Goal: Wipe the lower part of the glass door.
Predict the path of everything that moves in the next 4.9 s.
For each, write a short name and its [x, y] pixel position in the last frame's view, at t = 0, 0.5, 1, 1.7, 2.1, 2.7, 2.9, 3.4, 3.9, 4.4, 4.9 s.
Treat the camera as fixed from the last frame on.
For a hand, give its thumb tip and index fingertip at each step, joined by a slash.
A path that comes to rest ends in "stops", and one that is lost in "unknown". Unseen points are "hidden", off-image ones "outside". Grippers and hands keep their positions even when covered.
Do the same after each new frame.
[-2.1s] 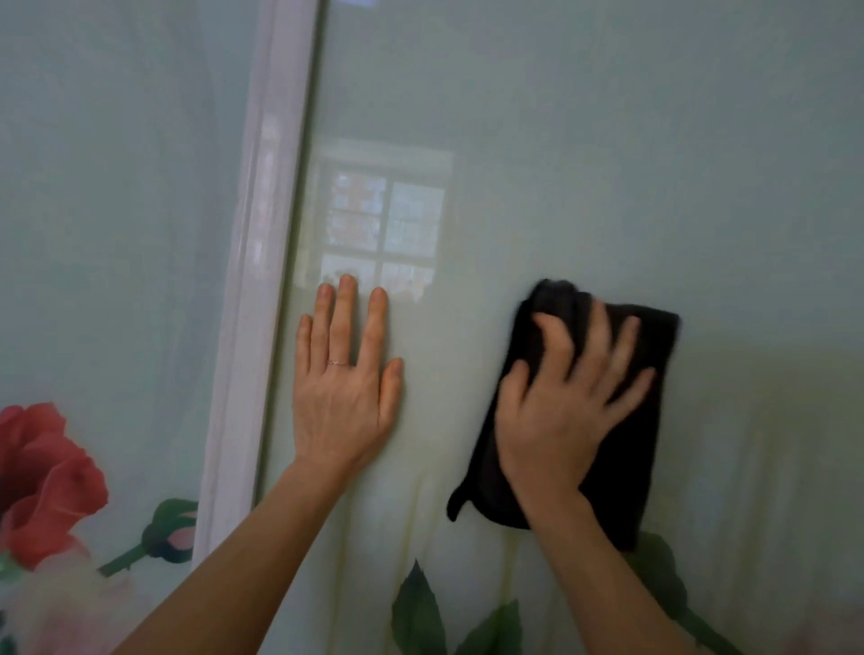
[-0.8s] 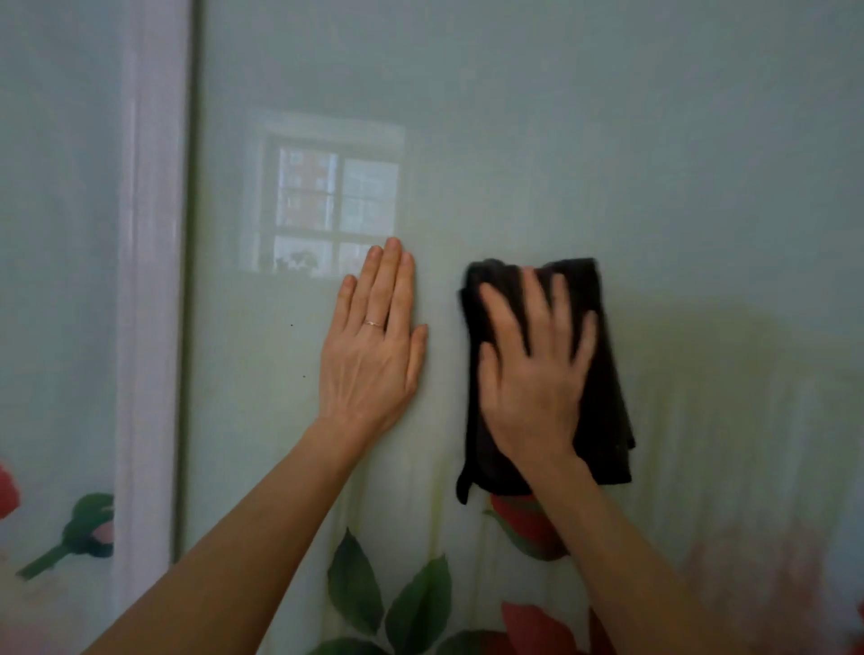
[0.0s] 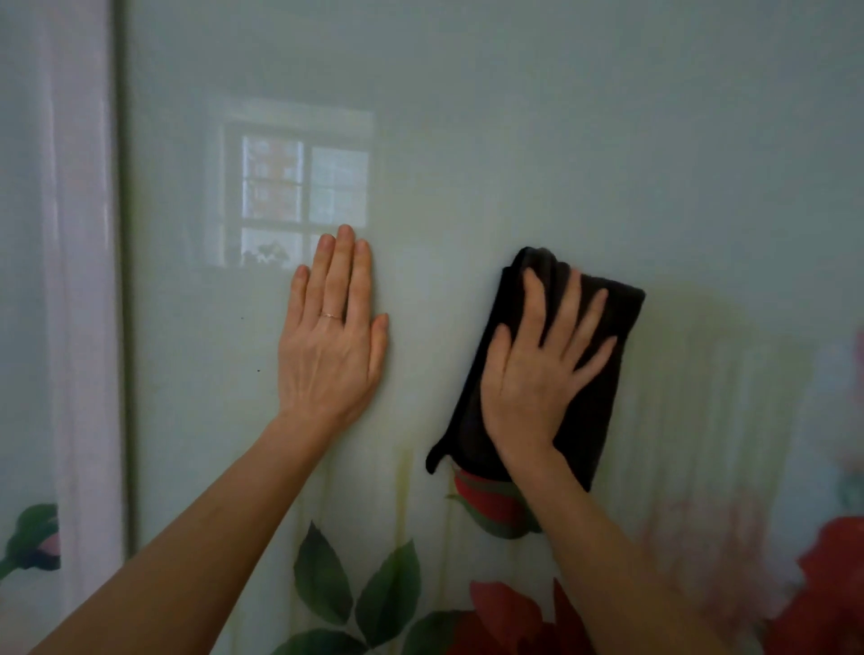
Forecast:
dark folded cleaning cloth: [543, 369] [585, 369] [633, 372] [606, 362] [627, 361] [615, 348] [669, 342] [720, 385] [745, 382] [758, 387] [772, 390]
left hand: [372, 306]/[349, 239] [415, 307]/[410, 242] [478, 315]/[484, 253] [521, 305]/[530, 247] [520, 309]/[528, 249] [521, 307]/[530, 249] [517, 309]/[528, 249] [584, 313]/[609, 253] [654, 307]/[687, 251] [662, 308]/[688, 253] [656, 312]/[687, 252]
right hand: [505, 323]/[537, 269] [550, 322]/[586, 271] [604, 324]/[643, 279] [556, 318]/[571, 266] [581, 313]/[611, 260] [556, 306]/[584, 253] [617, 290]/[659, 247] [672, 330]/[718, 285] [710, 326]/[757, 286] [717, 331]/[766, 293] [743, 334]/[797, 299]

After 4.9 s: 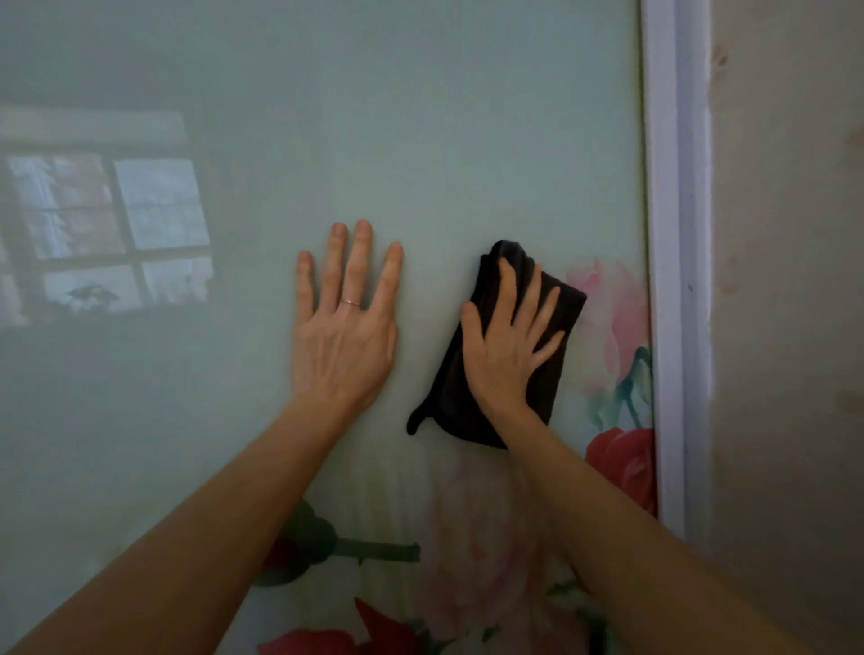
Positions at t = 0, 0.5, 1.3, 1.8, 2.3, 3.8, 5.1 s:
dark folded cleaning cloth: [504, 350] [524, 357] [582, 318] [606, 322] [620, 351] [568, 412] [521, 382]
left hand: [378, 303]/[384, 239] [471, 287]/[474, 234] [468, 289]/[475, 235] [467, 292]/[477, 235] [469, 294]/[477, 235] [470, 294]/[479, 234] [428, 306]/[438, 256]
right hand: [467, 304]/[508, 261] [481, 320]/[510, 273] [542, 283]/[573, 241] [569, 288]/[595, 250] [600, 316]/[614, 280] [538, 378]/[561, 340] [491, 342]/[517, 303]

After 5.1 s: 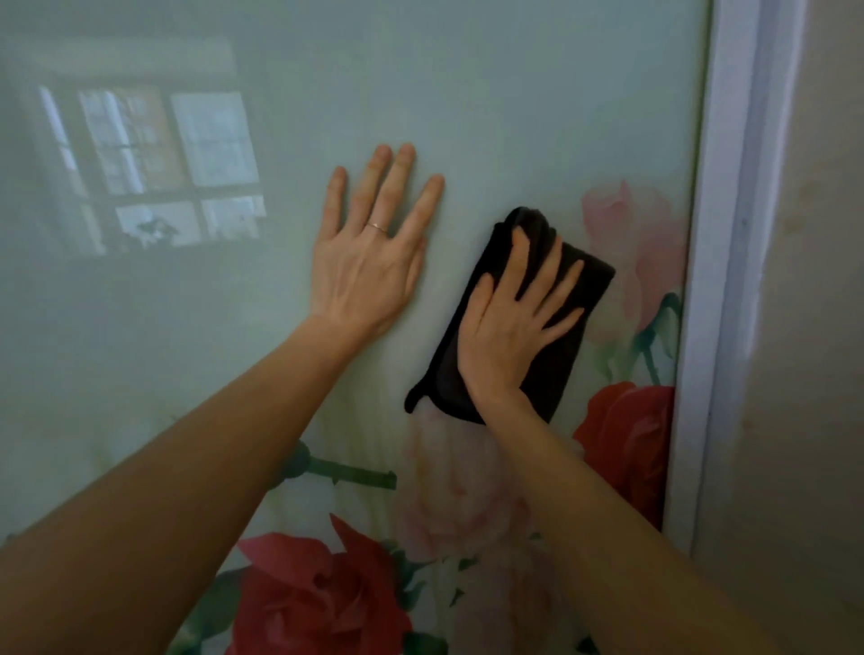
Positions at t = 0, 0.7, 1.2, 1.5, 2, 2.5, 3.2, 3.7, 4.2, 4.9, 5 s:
dark folded cleaning cloth: [516, 321] [404, 392] [388, 404] [400, 405] [336, 420] [277, 453] [281, 390] [246, 393] [231, 407] [229, 350] [184, 377]
left hand: [411, 228]/[424, 169] [297, 240]/[291, 171] [292, 238]/[291, 174] [253, 249]/[255, 188] [176, 268]/[170, 199] [167, 268]/[159, 199] [104, 287]/[106, 219] [85, 283]/[82, 221] [28, 241]/[6, 172] [30, 206]/outside [25, 209]/outside
right hand: [486, 275]/[519, 231] [349, 376]/[334, 324] [331, 378]/[335, 321] [354, 383]/[344, 320] [282, 402]/[244, 356] [215, 438]/[175, 402] [228, 362]/[192, 313] [187, 374]/[139, 320] [177, 382]/[130, 329] [182, 301]/[186, 231] [134, 338]/[115, 266]

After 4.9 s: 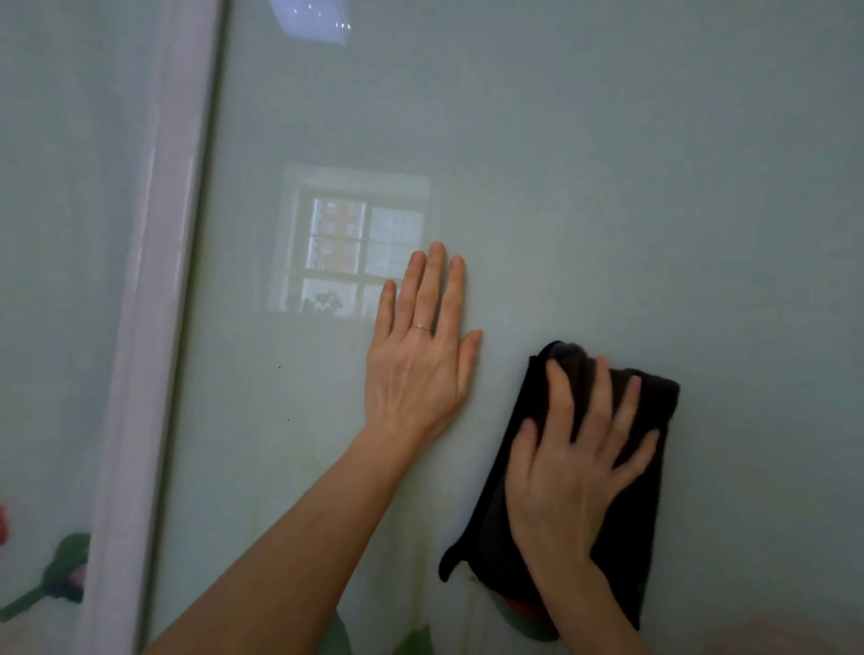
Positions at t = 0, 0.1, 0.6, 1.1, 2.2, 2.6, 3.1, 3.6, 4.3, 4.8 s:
dark folded cleaning cloth: [578, 483] [534, 498] [534, 502] [532, 490] [417, 434] [385, 420] [361, 413] [330, 437] [292, 423] [252, 357]
left hand: [468, 323]/[448, 257] [464, 324]/[443, 259] [458, 323]/[441, 257] [446, 325]/[437, 263] [280, 397]/[254, 335] [257, 412]/[232, 350] [241, 418]/[218, 356] [208, 440]/[186, 380] [159, 441]/[124, 387] [146, 462]/[116, 406]
right hand: [534, 421]/[564, 365] [486, 441]/[503, 380] [479, 451]/[480, 388] [473, 448]/[475, 383] [369, 390]/[364, 330] [333, 379]/[327, 318] [310, 377]/[301, 315] [275, 404]/[252, 348] [238, 394]/[208, 342] [196, 336]/[148, 284]

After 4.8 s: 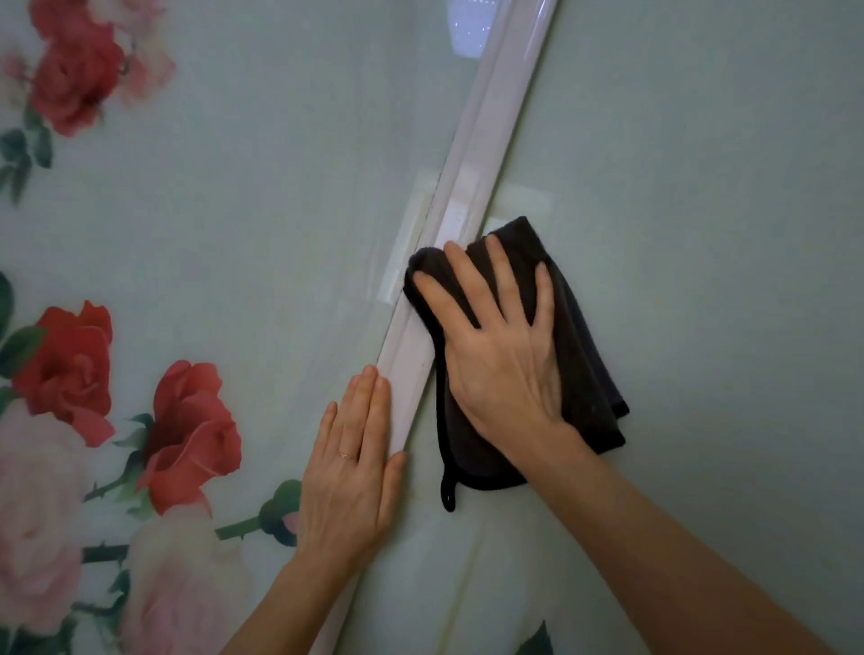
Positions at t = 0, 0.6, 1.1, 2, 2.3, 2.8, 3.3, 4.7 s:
dark folded cleaning cloth: [513, 357] [496, 420] [477, 505] [475, 570] [490, 590] [490, 599] [479, 598] outside
left hand: [394, 436]/[376, 375] [390, 441]/[367, 378] [361, 468]/[349, 407] [373, 482]/[362, 419] [376, 493]/[365, 432] [378, 492]/[360, 434] [376, 499]/[362, 435] [370, 505]/[403, 453]
right hand: [459, 323]/[434, 264] [438, 391]/[412, 334] [418, 470]/[389, 414] [433, 515]/[442, 458] [442, 532]/[448, 477] [447, 554]/[435, 493] [440, 552]/[437, 494] [512, 589]/[527, 532]

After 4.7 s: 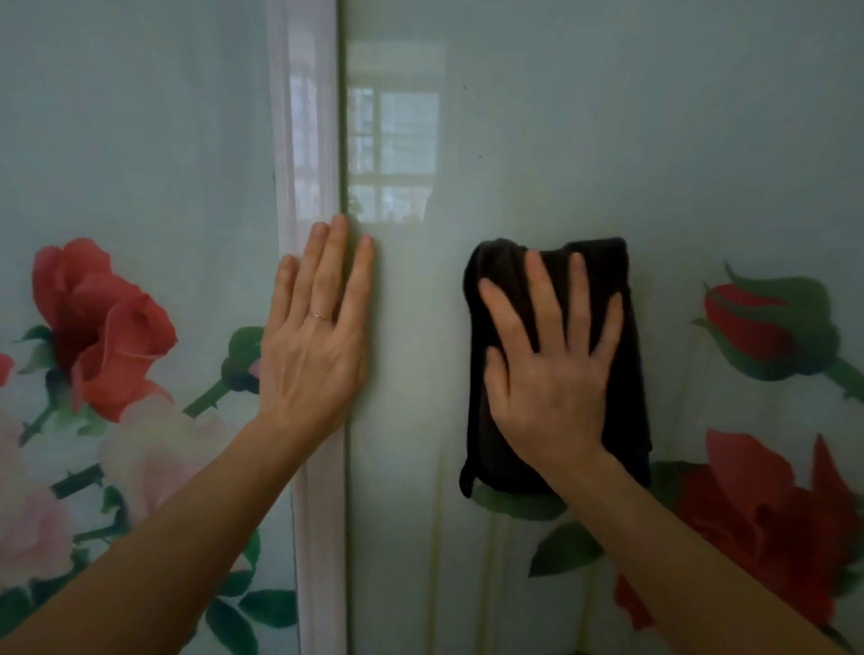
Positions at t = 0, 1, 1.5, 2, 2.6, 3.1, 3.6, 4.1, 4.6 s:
dark folded cleaning cloth: [555, 366] [593, 369] [637, 385] [686, 384] [672, 370] [702, 384] [742, 396] [751, 411] [816, 368]
left hand: [330, 304]/[343, 231] [455, 303]/[437, 231] [460, 305]/[440, 235] [462, 303]/[439, 234] [456, 304]/[436, 234] [468, 303]/[443, 227] [606, 309]/[621, 235] [636, 317]/[666, 246] [633, 322]/[667, 247]
right hand: [495, 335]/[495, 269] [539, 337]/[541, 276] [574, 342]/[606, 283] [630, 343]/[669, 283] [610, 328]/[651, 264] [641, 343]/[689, 279] [673, 357]/[723, 290] [680, 384]/[705, 312] [735, 327]/[782, 262]

